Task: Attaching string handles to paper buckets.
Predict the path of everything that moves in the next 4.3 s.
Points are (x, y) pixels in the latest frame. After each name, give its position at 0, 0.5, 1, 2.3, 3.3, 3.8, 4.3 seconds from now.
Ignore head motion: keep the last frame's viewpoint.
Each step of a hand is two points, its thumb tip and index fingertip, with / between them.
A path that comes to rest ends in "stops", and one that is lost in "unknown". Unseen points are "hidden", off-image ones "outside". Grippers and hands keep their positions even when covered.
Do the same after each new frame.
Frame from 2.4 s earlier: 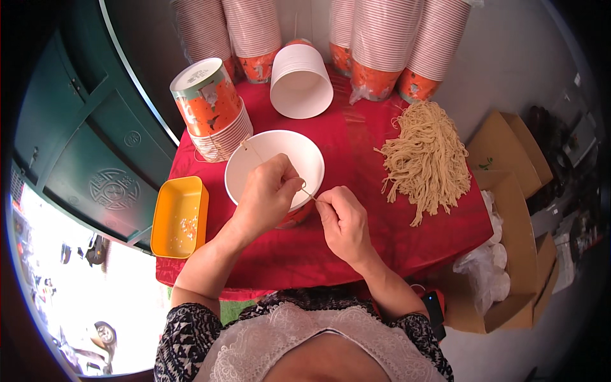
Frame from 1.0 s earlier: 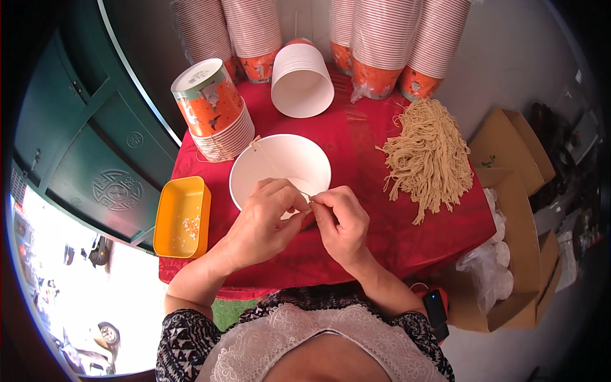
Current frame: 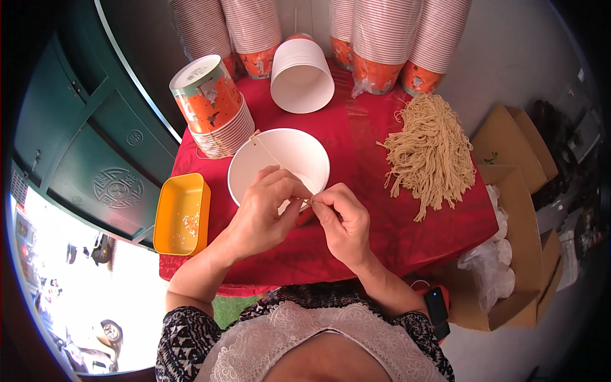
orange Halloween paper bucket: (279, 172) (279, 172) (279, 172) (254, 149) (159, 77) (202, 74) (207, 85)
tan twine string: (294, 180) (295, 179) (311, 181) (298, 138) (172, 115) hidden hidden
left hand: (299, 203)/(301, 195) (306, 209)/(309, 200) (298, 208)/(298, 207) (222, 212)/(216, 197) (130, 75)/(128, 73) (181, 62)/(179, 57) (194, 72)/(194, 69)
right hand: (313, 203)/(315, 201) (314, 202)/(315, 201) (328, 189)/(333, 192) (309, 196)/(308, 188) (307, 189)/(304, 188) (305, 194)/(306, 194) (306, 196)/(306, 195)

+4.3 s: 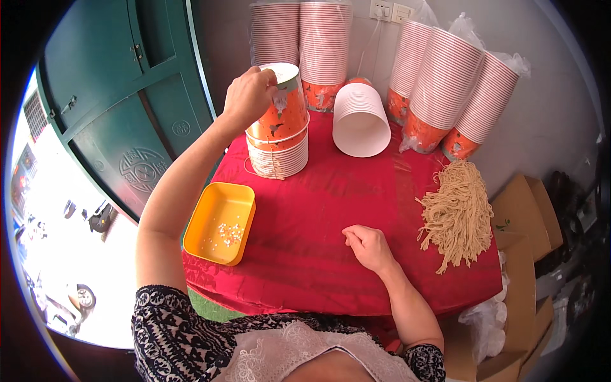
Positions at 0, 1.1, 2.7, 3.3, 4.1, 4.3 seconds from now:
orange Halloween paper bucket: (362, 132) (362, 132) (363, 134) (383, 153) (359, 203) (354, 212)
left hand: (272, 88)/(271, 84) (278, 96)/(275, 93) (347, 116)/(350, 111) (352, 134)/(346, 137) (315, 181)/(313, 188) (306, 192)/(304, 204)
right hand: (347, 234)/(346, 233) (347, 235)/(346, 234) (333, 240)/(335, 242) (333, 238)/(333, 239) (359, 286)/(364, 283) (433, 247)/(437, 245)

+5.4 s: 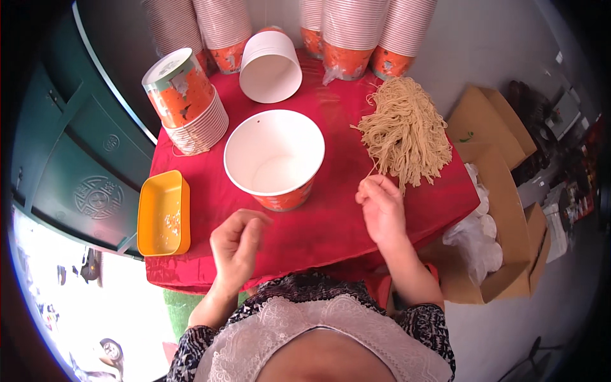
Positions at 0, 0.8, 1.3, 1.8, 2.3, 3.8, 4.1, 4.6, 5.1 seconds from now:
orange Halloween paper bucket: (275, 159) (275, 159) (275, 159) (275, 159) (275, 159) (275, 159) (275, 159) (265, 169) (274, 163)
tan twine string: (374, 166) (330, 195) (352, 193) (350, 189) (349, 187) (358, 177) (354, 181) (354, 180) (321, 166)
left hand: (257, 219)/(266, 225) (289, 232)/(290, 232) (271, 228)/(270, 231) (266, 227)/(265, 231) unknown
right hand: (367, 184)/(365, 182) (313, 226)/(319, 218) (304, 227)/(315, 232) (306, 211)/(318, 221) (305, 208)/(314, 215) (312, 188)/(318, 189) (308, 196)/(311, 194) (308, 194)/(311, 192) (325, 160)/(324, 154)

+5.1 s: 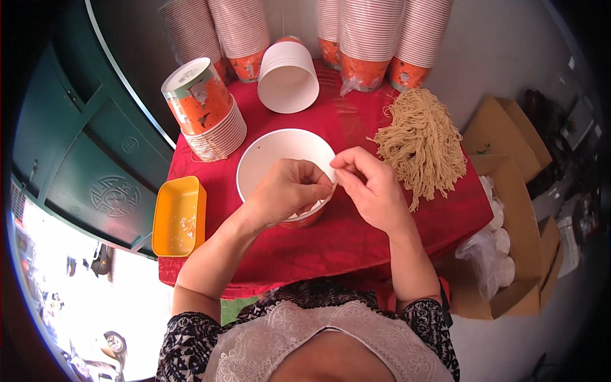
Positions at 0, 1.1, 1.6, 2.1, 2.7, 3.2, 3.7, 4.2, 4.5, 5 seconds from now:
tan twine string: (335, 178) (328, 169) (325, 171) (324, 173) (326, 177) (327, 175) (329, 185) (328, 184) stops
left hand: (326, 192)/(324, 194) (324, 175)/(319, 180) (320, 185)/(316, 181) (314, 180)/(314, 173) (321, 183)/(316, 178) (317, 180)/(314, 180) (310, 173)/(308, 178) (311, 182)/(310, 179) (310, 193)/(310, 190) (313, 183)/(314, 179)
right hand: (339, 172)/(339, 166) (332, 181)/(335, 176) (335, 175)/(333, 167) (336, 175)/(330, 165) (331, 181)/(326, 173) (329, 181)/(333, 177) (337, 199)/(337, 199) (332, 185)/(334, 184) (328, 181)/(331, 180) (324, 191)/(326, 190)

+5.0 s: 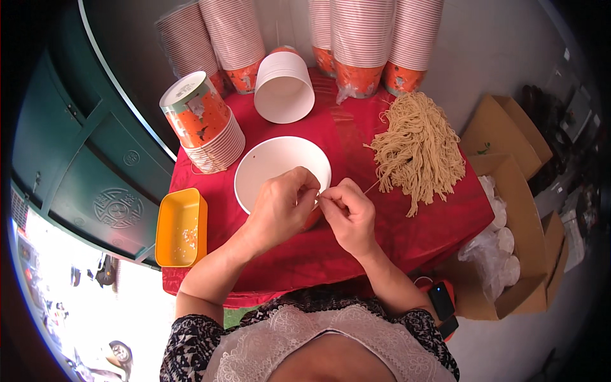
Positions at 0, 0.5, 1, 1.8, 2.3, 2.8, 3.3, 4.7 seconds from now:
orange Halloween paper bucket: (284, 180) (286, 180) (285, 180) (301, 195) (285, 193) (258, 184) (251, 190) (251, 190)
tan twine string: (321, 196) (322, 193) (331, 197) (367, 176) (355, 185) (312, 182) (311, 176) (301, 174)
left hand: (310, 193)/(310, 189) (310, 199)/(312, 195) (302, 203)/(301, 206) (233, 198)/(261, 189) (261, 226)/(261, 226) (286, 213)/(289, 199) (322, 253)/(319, 246) (292, 257)/(291, 259)
right hand: (321, 200)/(323, 199) (322, 195)/(322, 202) (344, 189)/(348, 195) (376, 169)/(372, 174) (374, 209)/(361, 210) (366, 204)/(345, 201) (371, 198)/(341, 191) (312, 246)/(315, 245)

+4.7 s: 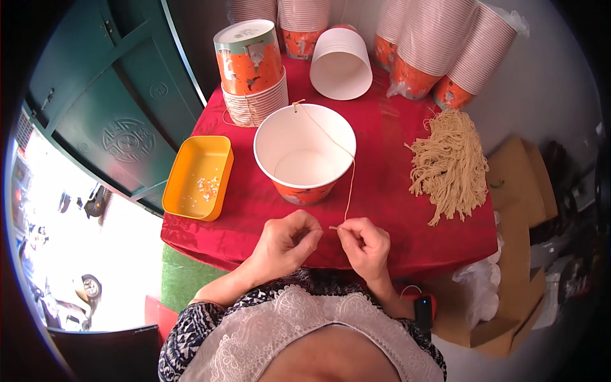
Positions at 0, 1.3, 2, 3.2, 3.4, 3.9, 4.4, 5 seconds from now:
tan twine string: (349, 155) (351, 151) (351, 150) (351, 149) (350, 150) (352, 150) (328, 154) (337, 150)
left hand: (318, 235)/(316, 237) (277, 191)/(278, 188) (314, 195)/(330, 182) (315, 188)/(309, 190) (320, 192)/(314, 194) (332, 186)/(325, 192) (342, 189)/(338, 190) (329, 178)/(330, 176)
right hand: (339, 229)/(344, 229) (332, 210)/(340, 216) (328, 202)/(335, 207) (326, 203)/(332, 200) (324, 203)/(328, 200) (347, 192)/(350, 185) (344, 163)/(345, 153) (347, 181)/(348, 169)

